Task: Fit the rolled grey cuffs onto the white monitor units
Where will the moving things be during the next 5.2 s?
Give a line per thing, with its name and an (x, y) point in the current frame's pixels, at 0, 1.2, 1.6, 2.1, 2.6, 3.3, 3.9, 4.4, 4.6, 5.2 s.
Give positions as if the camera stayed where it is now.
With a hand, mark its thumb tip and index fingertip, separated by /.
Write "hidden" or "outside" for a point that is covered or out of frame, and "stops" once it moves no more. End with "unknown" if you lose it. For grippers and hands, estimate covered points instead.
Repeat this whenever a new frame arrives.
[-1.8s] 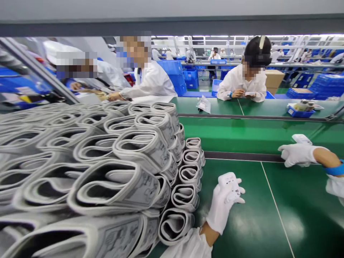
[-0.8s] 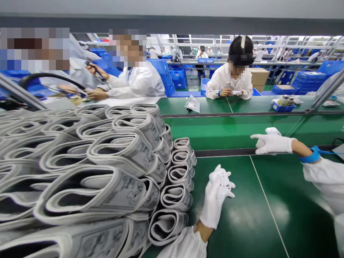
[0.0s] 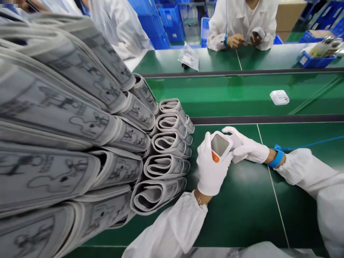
white monitor unit with orange buttons: (220, 146) (222, 153) (215, 142) (216, 141) (218, 147) (217, 150) (217, 154) (220, 154) (221, 153) (222, 148)
rolled grey cuff: (234, 143) (245, 161) (239, 144) (236, 140) (237, 149) (234, 143) (231, 152) (231, 153) (232, 149) (233, 148)
left hand: (231, 152)/(209, 132) (237, 157)/(209, 141) (212, 141)/(213, 133) (222, 143)/(223, 135) (234, 153)/(216, 132) (212, 142)/(225, 145) (203, 146)/(229, 149) (240, 163)/(217, 137) (235, 162)/(217, 133) (226, 160)/(219, 137)
right hand: (232, 155)/(222, 132) (238, 154)/(217, 147) (240, 136)/(229, 132) (241, 157)/(231, 127) (238, 146)/(231, 136) (228, 163)/(230, 131) (227, 162)/(222, 139) (224, 163)/(221, 140) (226, 161)/(222, 136) (229, 162)/(222, 135)

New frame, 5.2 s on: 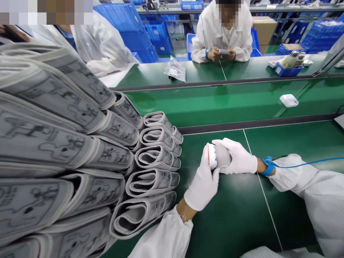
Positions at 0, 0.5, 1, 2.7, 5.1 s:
white monitor unit with orange buttons: (212, 156) (208, 154) (213, 160) (212, 144) (204, 82)
rolled grey cuff: (223, 156) (218, 167) (218, 174) (222, 151) (200, 89)
left hand: (217, 169)/(208, 145) (203, 151)/(211, 146) (215, 160)/(216, 154) (216, 156)/(209, 141) (214, 157)/(209, 147)
right hand: (219, 170)/(211, 143) (220, 153)/(210, 149) (220, 169)/(214, 158) (223, 144)/(216, 138) unknown

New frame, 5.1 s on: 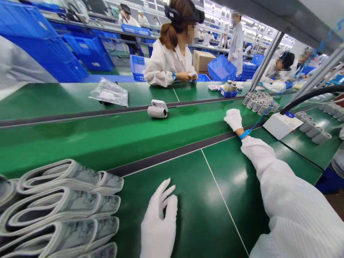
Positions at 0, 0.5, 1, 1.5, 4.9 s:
white monitor unit with orange buttons: hidden (186, 190) (186, 191) (186, 191) (158, 189)
left hand: (172, 195)/(166, 182) (196, 201)/(166, 181) (194, 202)/(165, 182) (195, 201)/(165, 182) (179, 198)/(177, 187)

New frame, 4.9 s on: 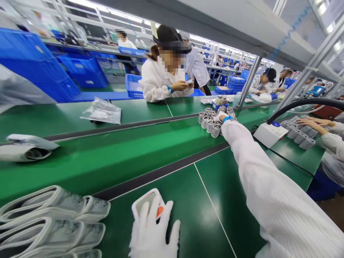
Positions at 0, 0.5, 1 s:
white monitor unit with orange buttons: (149, 208) (192, 203) (193, 213)
left hand: (172, 217)/(171, 204) (195, 238)/(205, 217) (188, 243)/(198, 236)

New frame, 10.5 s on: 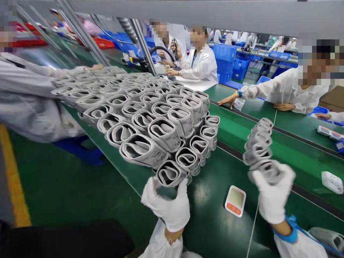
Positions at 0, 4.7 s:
row of rolled grey cuffs: (260, 150) (247, 211)
left hand: (186, 178)/(148, 180) (238, 170)/(235, 150)

